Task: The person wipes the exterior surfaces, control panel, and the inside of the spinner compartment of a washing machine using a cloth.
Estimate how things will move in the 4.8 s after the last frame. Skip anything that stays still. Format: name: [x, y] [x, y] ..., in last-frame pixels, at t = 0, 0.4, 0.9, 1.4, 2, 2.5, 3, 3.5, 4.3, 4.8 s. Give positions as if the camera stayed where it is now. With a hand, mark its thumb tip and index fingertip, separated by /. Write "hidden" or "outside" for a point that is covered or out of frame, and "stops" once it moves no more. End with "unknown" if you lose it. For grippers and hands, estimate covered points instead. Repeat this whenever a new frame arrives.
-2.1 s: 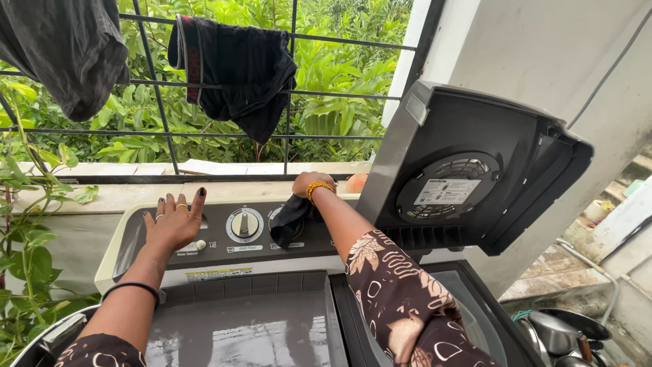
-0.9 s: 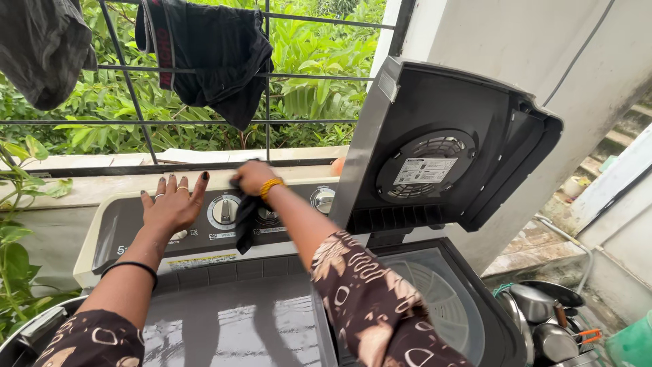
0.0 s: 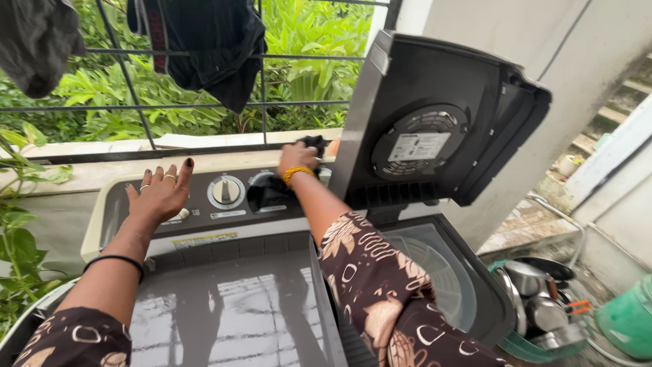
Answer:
black wiping cloth: [283, 179] [282, 184] [308, 239] [386, 262] [397, 259] [412, 270] [395, 278] [357, 293] [415, 269] [426, 282]
left hand: [192, 166]/[171, 165] [253, 173]/[237, 165] [279, 204]/[251, 188] [301, 225]/[268, 211] [305, 256]/[268, 248] [326, 255]/[288, 243] [286, 257]/[253, 243] [277, 269]/[247, 254] [326, 258]/[293, 243] [362, 268]/[334, 249]
right hand: [285, 162]/[291, 156] [282, 198]/[283, 188] [313, 235]/[294, 227] [390, 252]/[382, 245] [400, 260]/[397, 252] [423, 267]/[419, 258] [405, 275]/[400, 269] [365, 295]/[351, 277] [417, 282]/[404, 269] [433, 300]/[418, 284]

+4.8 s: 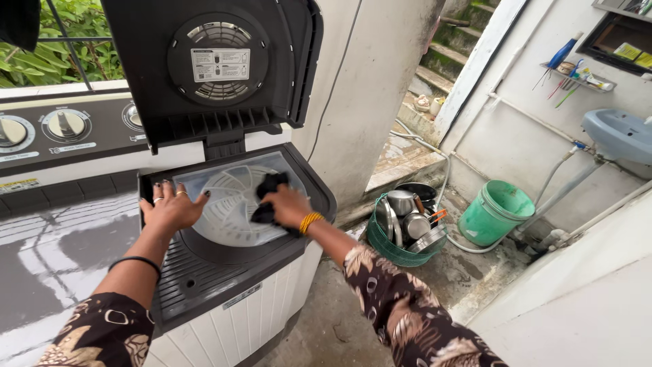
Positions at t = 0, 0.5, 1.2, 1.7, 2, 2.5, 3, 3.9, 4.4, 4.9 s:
black wiping cloth: [270, 200] [228, 215] [200, 227] [244, 197] [239, 221] [182, 229] [279, 195] [263, 186] [247, 189] [200, 215]
left hand: [205, 195]/[180, 183] [171, 201]/[142, 191] [147, 204]/[119, 195] [156, 202]/[127, 193] [143, 195]/[111, 184] [143, 195]/[114, 185] [140, 194]/[114, 187] [152, 194]/[127, 189] [113, 202]/[84, 196] [86, 196]/[55, 189]
right hand: [277, 214]/[264, 203] [240, 235]/[219, 237] [211, 249]/[191, 247] [241, 221]/[229, 209] [252, 239]/[237, 238] [200, 252]/[178, 248] [279, 211]/[270, 201] [249, 193]/[248, 191] [236, 211]/[227, 202] [182, 236]/[168, 210]

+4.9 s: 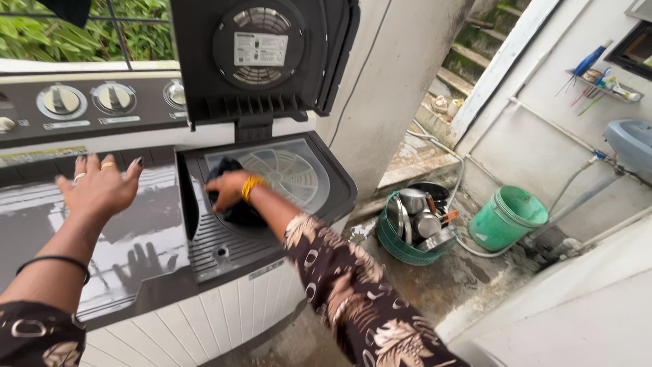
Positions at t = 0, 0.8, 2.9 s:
black wiping cloth: [232, 192] [248, 182] [272, 200]
left hand: [137, 165]/[109, 157] [154, 180]/[129, 171] [72, 210]/[35, 189]
right hand: [215, 210]/[202, 186] [238, 200]/[232, 196] [126, 159]/[126, 120]

